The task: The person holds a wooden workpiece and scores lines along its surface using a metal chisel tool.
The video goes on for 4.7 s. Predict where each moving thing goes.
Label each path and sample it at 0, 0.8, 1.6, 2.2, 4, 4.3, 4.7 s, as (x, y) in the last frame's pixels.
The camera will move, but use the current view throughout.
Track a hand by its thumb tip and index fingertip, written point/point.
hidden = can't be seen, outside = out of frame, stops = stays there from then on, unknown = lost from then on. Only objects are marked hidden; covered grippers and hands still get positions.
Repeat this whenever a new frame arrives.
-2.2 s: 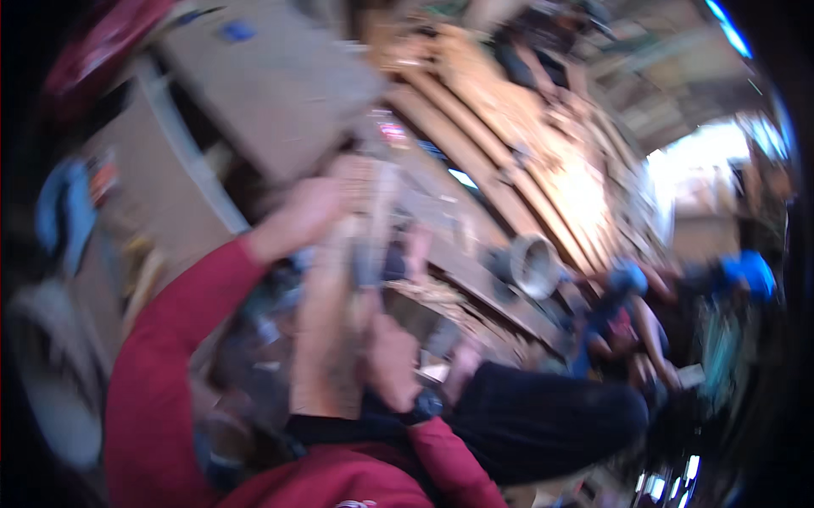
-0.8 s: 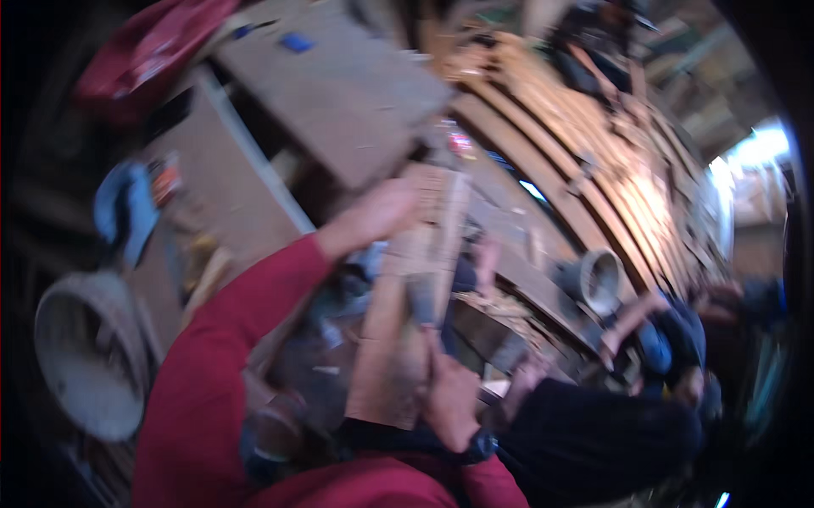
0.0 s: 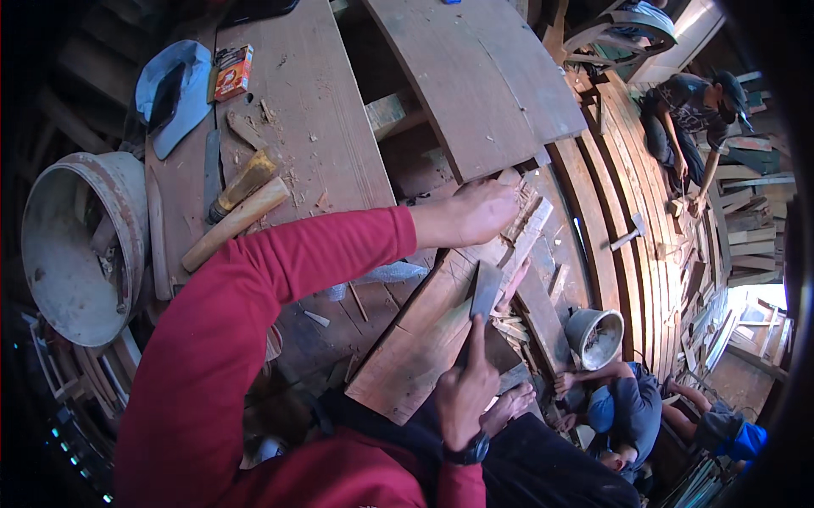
wide metal chisel: (481, 307) (483, 292) (491, 300) (487, 308) (478, 285) (466, 282) (487, 300)
carved wooden plank: (441, 307) (447, 300) (447, 294) (451, 296) (428, 278) (425, 279) (441, 296)
left hand: (498, 212)/(494, 210) (493, 214)/(491, 213) (483, 210)/(492, 206) (488, 214)/(486, 213) (470, 200)/(456, 203) (464, 205)/(468, 206) (485, 223)/(483, 219)
right hand: (466, 366)/(483, 309) (463, 354)/(484, 300) (456, 360)/(489, 313) (452, 364)/(484, 317) (437, 332)/(477, 292) (442, 329)/(469, 294) (463, 355)/(484, 307)

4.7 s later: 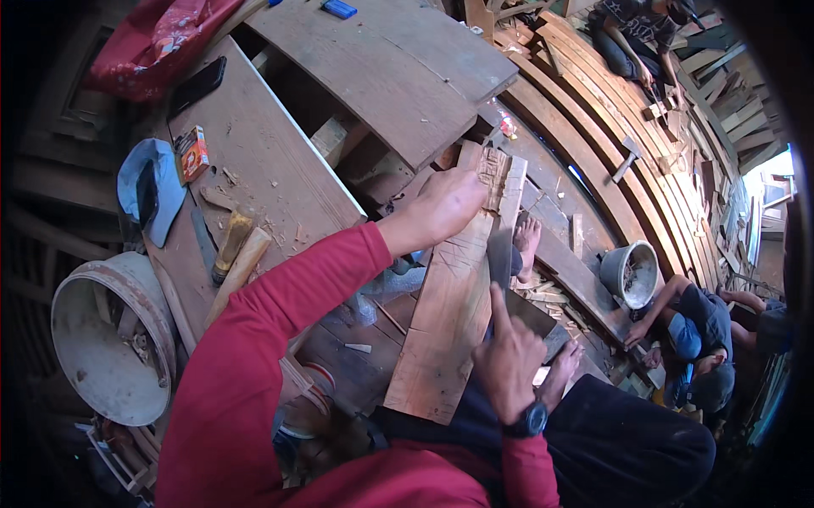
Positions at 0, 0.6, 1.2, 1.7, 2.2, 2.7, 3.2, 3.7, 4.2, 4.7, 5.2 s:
wide metal chisel: (500, 274) (505, 273) (493, 258) (499, 251) (503, 247) (494, 251) (502, 250) (530, 257) (519, 264) (512, 266) (508, 276)
carved wooden plank: (455, 286) (463, 286) (436, 280) (435, 275) (431, 274) (433, 273) (433, 275) (469, 283) stops
left hand: (472, 202)/(469, 200) (477, 210)/(479, 206) (451, 190)/(450, 187) (450, 193)/(457, 173) (445, 197)/(456, 173) (447, 199)/(457, 175) (446, 209)/(458, 176) (480, 224)/(474, 219) (454, 220)/(473, 186) (461, 223)/(474, 184) (464, 218)/(474, 174)
right hand: (495, 336)/(499, 283) (492, 339)/(503, 287) (494, 313)/(499, 269) (501, 302)/(505, 259) (515, 291)/(513, 250) (498, 305)/(499, 257) (511, 291)/(517, 248) (547, 299)/(542, 253) (535, 319)/(532, 266) (511, 333)/(514, 279) (505, 340)/(510, 286)

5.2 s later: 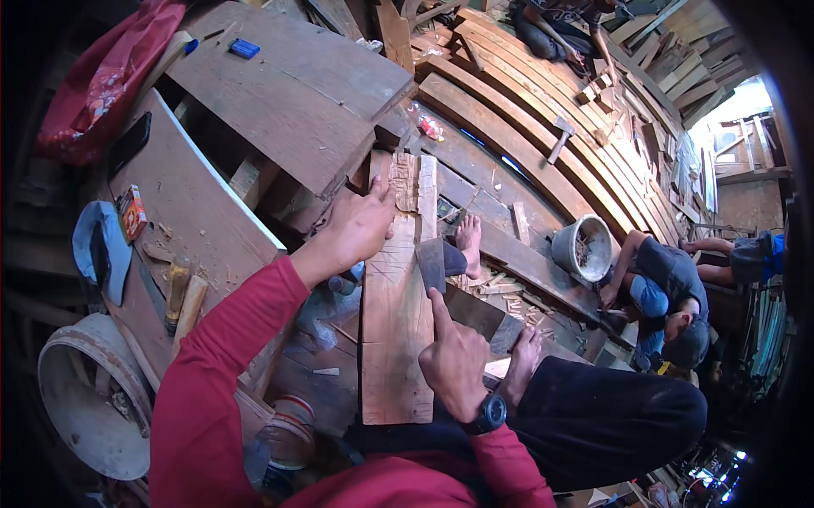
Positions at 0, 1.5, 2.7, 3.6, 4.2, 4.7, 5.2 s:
wide metal chisel: (434, 281) (412, 275) (417, 275) (419, 269) (421, 273) stops
carved wooden plank: (398, 290) (372, 288) (373, 291) (374, 292) (376, 289) stops
left hand: (384, 232)/(386, 187) (361, 220)/(371, 189) (362, 224)/(365, 192) (363, 224)/(366, 191) (359, 222)/(364, 190) stops
right hand: (444, 343)/(437, 290) (406, 321)/(417, 274) (413, 322)/(420, 270) (420, 323)/(422, 272) (423, 321)/(421, 273) (416, 325)/(415, 275) (415, 326)/(416, 275)

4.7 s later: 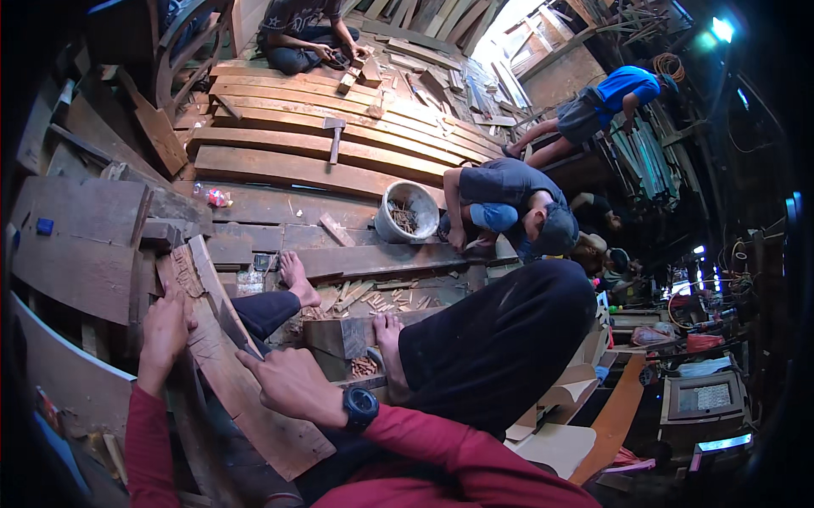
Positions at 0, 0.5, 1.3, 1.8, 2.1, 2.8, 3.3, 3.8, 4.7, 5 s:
right hand: (270, 377)/(242, 339) (269, 379)/(242, 339) (271, 369)/(253, 318) (272, 366)/(252, 318) (275, 365)/(248, 322) (275, 366)/(244, 333) (276, 370)/(242, 336) (280, 365)/(256, 318) (282, 361)/(253, 319) (279, 357)/(251, 319)

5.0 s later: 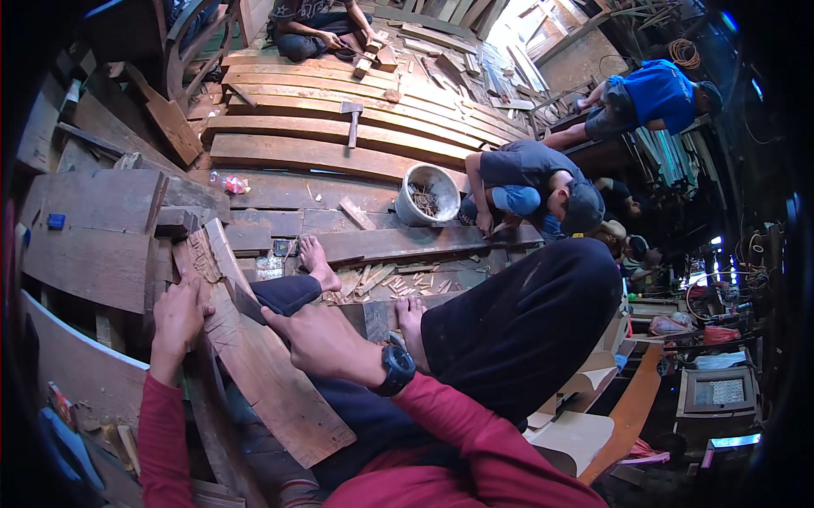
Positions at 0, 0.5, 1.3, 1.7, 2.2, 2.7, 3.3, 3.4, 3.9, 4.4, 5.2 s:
wide metal chisel: (254, 312) (254, 311) (256, 310) (255, 312) (256, 310) (259, 307) (262, 308) (259, 309) (262, 305) (266, 304) (278, 316)
right hand: (297, 343)/(269, 305) (295, 345)/(265, 310) (294, 346)/(262, 315) (295, 343)/(264, 316) (301, 334)/(279, 304) (300, 331)/(290, 317) (301, 329)/(294, 316) (306, 328)/(289, 310) (308, 325)/(285, 306) (309, 325)/(289, 306) (317, 338)/(290, 302)

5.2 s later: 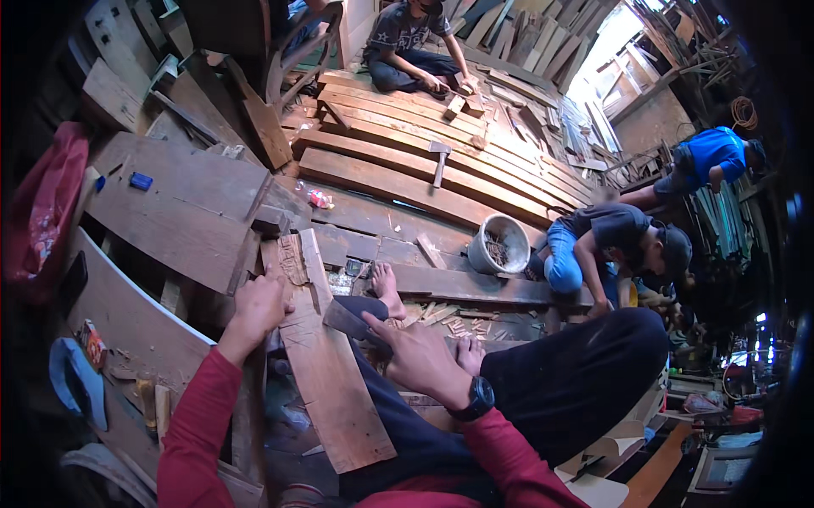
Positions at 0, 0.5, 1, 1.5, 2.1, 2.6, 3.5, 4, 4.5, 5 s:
wide metal chisel: (355, 326) (345, 368) (332, 402) (326, 390) (323, 381) (320, 376) (323, 372) (320, 363) stops
carved wooden plank: (322, 358) (315, 348) stops
right hand: (387, 354)/(369, 316) (380, 419)/(359, 370) (350, 447)/(327, 408) (348, 440)/(322, 397) (330, 432)/(317, 398) (328, 425)/(322, 402) (337, 412)/(330, 399) (338, 407)/(326, 386) stops

